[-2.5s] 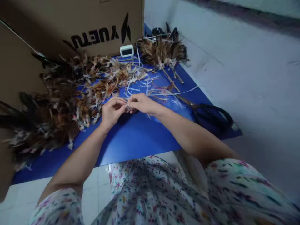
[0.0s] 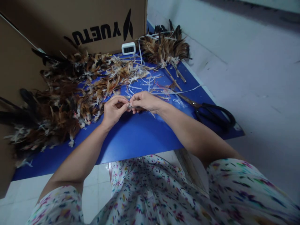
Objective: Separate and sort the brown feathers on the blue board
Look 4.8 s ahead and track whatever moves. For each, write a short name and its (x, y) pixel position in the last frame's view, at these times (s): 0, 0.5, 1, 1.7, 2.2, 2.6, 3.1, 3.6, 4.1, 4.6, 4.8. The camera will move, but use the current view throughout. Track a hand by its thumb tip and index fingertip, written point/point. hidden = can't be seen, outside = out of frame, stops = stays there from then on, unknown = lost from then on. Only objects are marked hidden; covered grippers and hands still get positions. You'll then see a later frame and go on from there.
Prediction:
small brown feather bunch: (134, 108) (134, 107) (134, 107) (134, 107) (134, 105) (136, 106) (136, 107) (137, 106) (123, 87) (111, 86) (96, 96)
left hand: (130, 104)/(127, 104) (130, 103)/(127, 104) (129, 103)/(126, 103) (130, 104)/(127, 104) (129, 103)/(126, 102) (127, 100)/(124, 100) (126, 99)/(124, 100) (127, 105)/(125, 94) (122, 98)/(123, 100) (114, 94)/(115, 97) (104, 108)/(102, 110)
right hand: (129, 106)/(131, 105) (129, 104)/(130, 105) (129, 102)/(131, 103) (129, 104)/(130, 105) (131, 102)/(132, 102) (134, 101)/(133, 101) (134, 101)/(134, 102) (135, 101)/(135, 101) (134, 91)/(137, 95) (133, 99)/(132, 100) (133, 101)/(133, 101)

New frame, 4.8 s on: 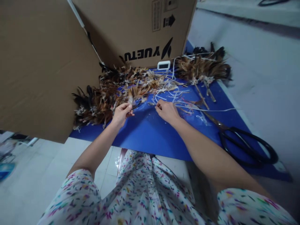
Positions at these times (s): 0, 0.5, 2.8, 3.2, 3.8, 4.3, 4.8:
small brown feather bunch: (131, 96) (85, 99) hidden hidden hidden hidden hidden
white string scraps: (172, 96) (172, 96) (172, 96) (172, 96) (174, 95) (167, 93) (168, 85)
left hand: (133, 106)/(131, 107) (85, 105)/(85, 107) unknown
right hand: (157, 107)/(156, 107) (156, 108)/(155, 109) (160, 105)/(155, 103) (159, 106)/(154, 104) (160, 103)/(176, 93) (156, 96)/(170, 90) (155, 90)/(163, 87)

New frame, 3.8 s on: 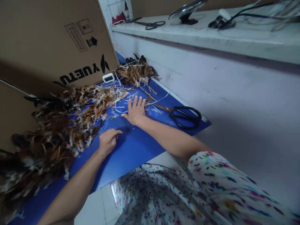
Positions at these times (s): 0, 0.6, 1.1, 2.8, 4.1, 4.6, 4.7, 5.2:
loose light brown feather pile: (104, 101) (104, 101) (104, 101) (104, 101) (102, 103) (105, 104) (107, 103) (111, 102)
white string scraps: (128, 103) (124, 102) (121, 95) (127, 93) hidden hidden hidden hidden
left hand: (115, 133)/(124, 134) (128, 138)/(134, 139) (131, 139)/(135, 137) (135, 141)/(134, 144) (136, 139)/(135, 140) (135, 139)/(136, 140) stops
right hand: (121, 114)/(130, 100) (115, 109)/(125, 99) (111, 104)/(117, 99) (95, 95)/(92, 95) (106, 100)/(107, 97) (110, 105)/(111, 101) (113, 104)/(112, 99) (117, 101)/(119, 97)

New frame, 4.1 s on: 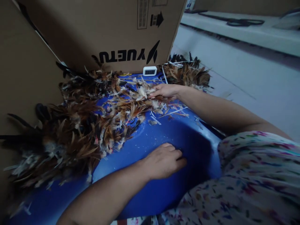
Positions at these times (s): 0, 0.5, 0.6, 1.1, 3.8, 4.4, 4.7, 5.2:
loose light brown feather pile: (140, 97) (144, 100) (146, 100) (153, 101) (151, 100) stops
left hand: (185, 164)/(178, 163) (182, 163)/(179, 162) (181, 163)/(179, 163) (180, 162)/(180, 162) (174, 184)/(184, 182) (158, 176)/(170, 154) (158, 141)/(166, 125) (143, 116)/(150, 114)
right hand: (148, 96)/(151, 93) (154, 104)/(156, 99) (156, 104)/(157, 98) (166, 104)/(170, 99) (180, 188)/(169, 183) (176, 189)/(159, 164) (158, 150)/(149, 134) (165, 127)/(160, 128)

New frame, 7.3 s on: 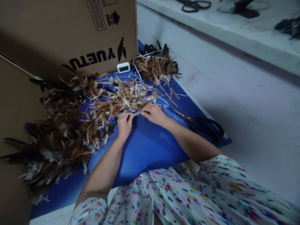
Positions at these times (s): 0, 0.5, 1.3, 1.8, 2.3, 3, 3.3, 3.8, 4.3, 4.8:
small brown feather bunch: (138, 111) (137, 107) (143, 109) (143, 110) (143, 110) (144, 112) (135, 107) (126, 106) (122, 104) (126, 106)
left hand: (133, 115)/(134, 116) (128, 112)/(129, 116) (137, 115)/(136, 119) (138, 116)/(138, 120) (140, 118)/(138, 120) (138, 116)/(138, 120) (133, 113)/(133, 116) (129, 111)/(128, 114) (125, 111)/(127, 115) (130, 112)/(129, 114)
right hand: (142, 113)/(142, 114) (147, 107)/(145, 107) (138, 113)/(141, 117) (137, 114)/(141, 118) (138, 114)/(140, 117) (137, 114)/(143, 118) (141, 109)/(143, 113) (144, 110)/(144, 110) (145, 111)/(144, 113) (144, 111)/(141, 112)

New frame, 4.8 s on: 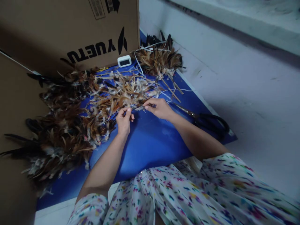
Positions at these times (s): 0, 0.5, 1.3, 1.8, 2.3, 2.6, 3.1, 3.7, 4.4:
small brown feather bunch: (127, 102) (136, 104) (130, 103) (135, 104) (136, 104) (136, 104) (138, 105) (134, 104) (124, 103)
left hand: (131, 108)/(130, 110) (136, 110)/(136, 112) (134, 109)/(134, 113) (138, 111)/(137, 114) (140, 111)/(139, 115) (141, 112)/(140, 115) (141, 113)/(140, 116) (139, 112)/(137, 113) (133, 109)/(131, 111)
right hand: (146, 107)/(143, 108) (146, 107)/(143, 107) (140, 111)/(141, 109) (138, 111)/(141, 114) (138, 111)/(141, 110) (138, 110)/(141, 110) (138, 111)/(142, 113) (145, 101)/(144, 104) (143, 109)/(144, 110)

